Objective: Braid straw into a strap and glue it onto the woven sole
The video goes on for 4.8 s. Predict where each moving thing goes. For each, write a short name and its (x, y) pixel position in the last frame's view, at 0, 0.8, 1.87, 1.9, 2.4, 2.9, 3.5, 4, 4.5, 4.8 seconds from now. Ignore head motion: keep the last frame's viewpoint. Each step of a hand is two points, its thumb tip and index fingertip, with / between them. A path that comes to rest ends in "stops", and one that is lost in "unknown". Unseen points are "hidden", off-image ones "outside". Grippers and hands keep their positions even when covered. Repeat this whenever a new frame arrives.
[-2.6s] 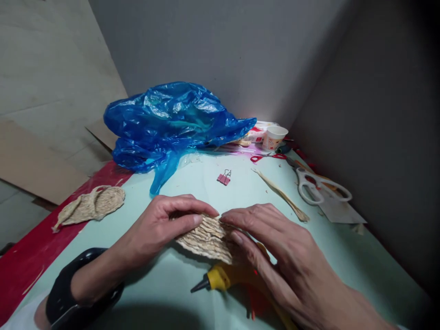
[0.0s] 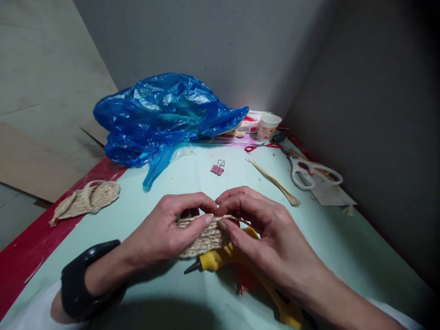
oval woven straw sole with loose braid tail: (205, 237) (176, 219) (162, 199) (162, 200) (162, 199) (161, 202) (156, 221) (185, 185) (190, 201) (190, 216)
left hand: (211, 214)/(218, 218) (187, 183)/(188, 187) (156, 168)/(152, 167) (156, 169)/(151, 167) (148, 171)/(139, 175) (153, 171)/(153, 168) (139, 160)/(148, 164) (174, 179)/(190, 159) (185, 187)/(198, 176) (186, 197)/(204, 191)
right hand: (226, 220)/(219, 219) (252, 170)/(252, 164) (229, 150)/(234, 156) (226, 150)/(231, 154) (192, 139)/(194, 154) (162, 171)/(170, 173) (171, 190)/(173, 175) (210, 170)/(224, 172) (209, 191)/(222, 140) (225, 194)/(204, 163)

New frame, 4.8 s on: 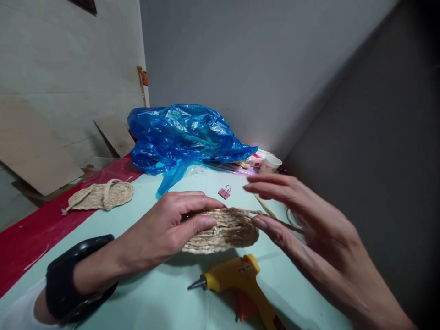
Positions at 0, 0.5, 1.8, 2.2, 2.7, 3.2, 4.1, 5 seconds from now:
oval woven straw sole with loose braid tail: (219, 231) (213, 235) (214, 217) (212, 205) (211, 208) (212, 204) (205, 196) (231, 217)
left hand: (219, 215)/(231, 212) (218, 217)/(222, 217) (197, 179)/(208, 182) (222, 208)/(223, 203) (225, 208)/(230, 199) (223, 208)/(227, 197) (212, 195)/(214, 198) (208, 186)/(217, 182)
right hand: (260, 218)/(248, 194) (235, 228)/(228, 226) (233, 220)/(223, 221) (231, 214)/(221, 198) (218, 231)/(217, 198) (217, 235)/(222, 197) (274, 190)/(274, 192) (266, 212)/(261, 198)

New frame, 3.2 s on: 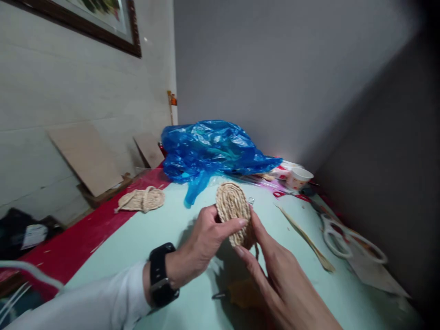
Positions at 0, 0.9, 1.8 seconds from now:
oval woven straw sole with loose braid tail: (234, 214) (227, 206) (254, 228)
left hand: (246, 218)/(250, 208) (234, 206)/(235, 209) (231, 197)/(239, 193)
right hand: (240, 244)/(244, 208) (299, 204)/(301, 207) (291, 226)/(286, 212)

